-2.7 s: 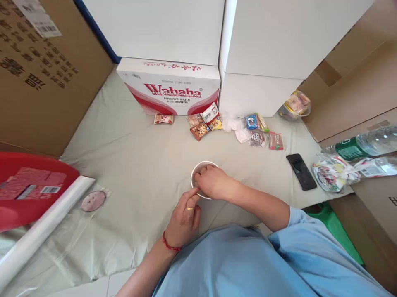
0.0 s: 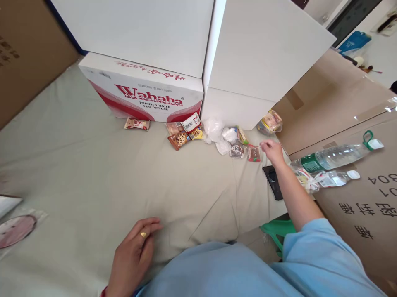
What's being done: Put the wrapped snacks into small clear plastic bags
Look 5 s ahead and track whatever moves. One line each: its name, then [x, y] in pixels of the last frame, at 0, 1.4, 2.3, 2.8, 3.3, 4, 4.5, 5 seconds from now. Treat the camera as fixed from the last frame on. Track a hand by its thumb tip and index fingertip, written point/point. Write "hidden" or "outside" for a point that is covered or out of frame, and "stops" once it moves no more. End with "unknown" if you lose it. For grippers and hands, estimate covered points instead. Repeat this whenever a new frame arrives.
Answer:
clear plastic film: [223, 147] [222, 148] [196, 166] [185, 173] [189, 181] [180, 171] [183, 177] [190, 171]
left hand: [150, 234]/[161, 232] [180, 179]/[182, 178] [171, 173]/[179, 171] [174, 180]/[170, 181] [174, 176]/[179, 177] [159, 171]/[156, 175] [172, 174]/[167, 175] [167, 174]/[169, 164]
right hand: [262, 142]/[261, 144] [225, 148]/[226, 148] [190, 174]/[196, 172] [199, 169]/[198, 168] [194, 171]/[195, 169] [200, 169]/[203, 170] [195, 173]/[196, 165] [203, 164]/[209, 167]

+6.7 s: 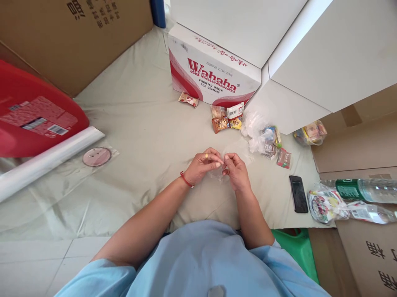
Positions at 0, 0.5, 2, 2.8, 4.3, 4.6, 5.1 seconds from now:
clear plastic film: [222, 167] [224, 164] [234, 170] [216, 176] [214, 173] [215, 175] [211, 179]
left hand: [221, 161]/[220, 162] [223, 165]/[220, 167] [234, 169]/[229, 165] [173, 182]/[165, 186] [195, 147]/[193, 135] [209, 162]/[208, 149] [199, 164]/[197, 148]
right hand: [227, 154]/[225, 159] [224, 159]/[226, 157] [242, 172]/[243, 164] [252, 188]/[248, 183] [240, 181]/[231, 178] [222, 181]/[213, 176] [228, 139]/[224, 130]

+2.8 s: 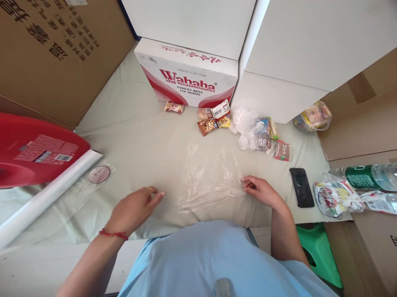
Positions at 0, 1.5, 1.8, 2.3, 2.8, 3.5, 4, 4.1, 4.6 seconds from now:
clear plastic film: [211, 177] [205, 176] [207, 177] [204, 182] stops
brown snack packet: [207, 125] [207, 125] [207, 125] [207, 125] [213, 134] [192, 177] [177, 177] stops
left hand: [162, 190]/[158, 194] [181, 154]/[179, 142] [198, 166]/[197, 153] [190, 169]/[187, 154] stops
right hand: [244, 187]/[242, 182] [227, 182]/[220, 179] [210, 184]/[202, 180] [215, 140]/[211, 132] [215, 138]/[215, 133] [198, 185]/[196, 171] [191, 158]/[189, 150] [187, 140]/[185, 131] [186, 120]/[183, 114]

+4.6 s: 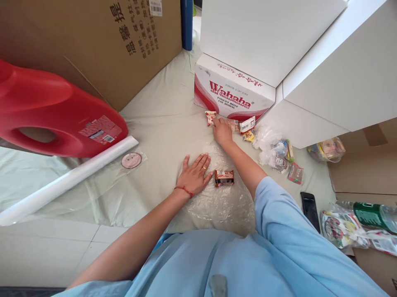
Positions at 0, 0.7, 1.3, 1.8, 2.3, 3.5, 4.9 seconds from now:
red and cream snack packet: [211, 118] [215, 121] [225, 176] [225, 177] [229, 179] [224, 181] [230, 181]
left hand: [212, 173]/[212, 158] [212, 172]/[212, 158] [212, 172]/[213, 157] [212, 172]/[212, 158] [212, 172]/[212, 157] [211, 173]/[212, 158] [184, 200]/[201, 192]
right hand: [215, 127]/[213, 121] [216, 124]/[213, 118] [233, 173]/[234, 167] [228, 182]/[223, 170] [230, 185]/[227, 171] [228, 187]/[226, 174] [244, 218]/[240, 219]

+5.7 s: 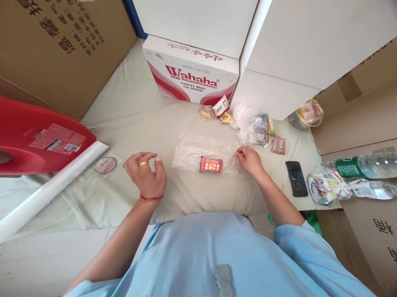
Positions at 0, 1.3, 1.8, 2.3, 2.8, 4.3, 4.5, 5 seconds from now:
clear plastic film: [206, 155] [201, 158] [203, 162] [201, 163] [199, 163] [202, 164] [214, 156] [223, 156]
red and cream snack packet: [212, 165] hidden [207, 165] [206, 164] [207, 164] [202, 164] hidden hidden
left hand: [159, 159]/[160, 155] [203, 173]/[215, 168] [190, 154]/[189, 140] [189, 154]/[188, 155] [193, 161]/[190, 157] [208, 184]/[212, 184] [194, 191]/[203, 188] [189, 186]/[197, 183]
right hand: [238, 153]/[235, 154] [213, 169]/[204, 166] [215, 173]/[202, 169] [214, 172]/[201, 170] [213, 173]/[202, 171] [204, 156]/[202, 158] [192, 166]/[198, 162] [229, 156]/[226, 153]

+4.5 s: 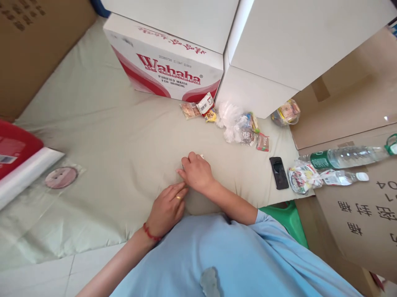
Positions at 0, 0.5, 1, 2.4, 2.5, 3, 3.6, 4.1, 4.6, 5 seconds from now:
clear plastic film: [200, 157] [211, 157] hidden [251, 150] stops
clear plastic film: [242, 127] [242, 127] [242, 127] [206, 177] [203, 173] [200, 171] [195, 167] [191, 160] [189, 162] [196, 163]
brown snack packet: hidden [210, 158] hidden [251, 150] stops
left hand: [181, 197]/[191, 192] [175, 192]/[183, 188] [176, 188]/[182, 184] [197, 173]/[199, 177] [193, 173]/[189, 175] [181, 170]/[180, 180] [147, 156]/[156, 163] [171, 197]/[178, 194] [166, 154]/[159, 153] [155, 145]/[146, 143]
right hand: [177, 170]/[183, 165] [217, 156]/[213, 153] unknown

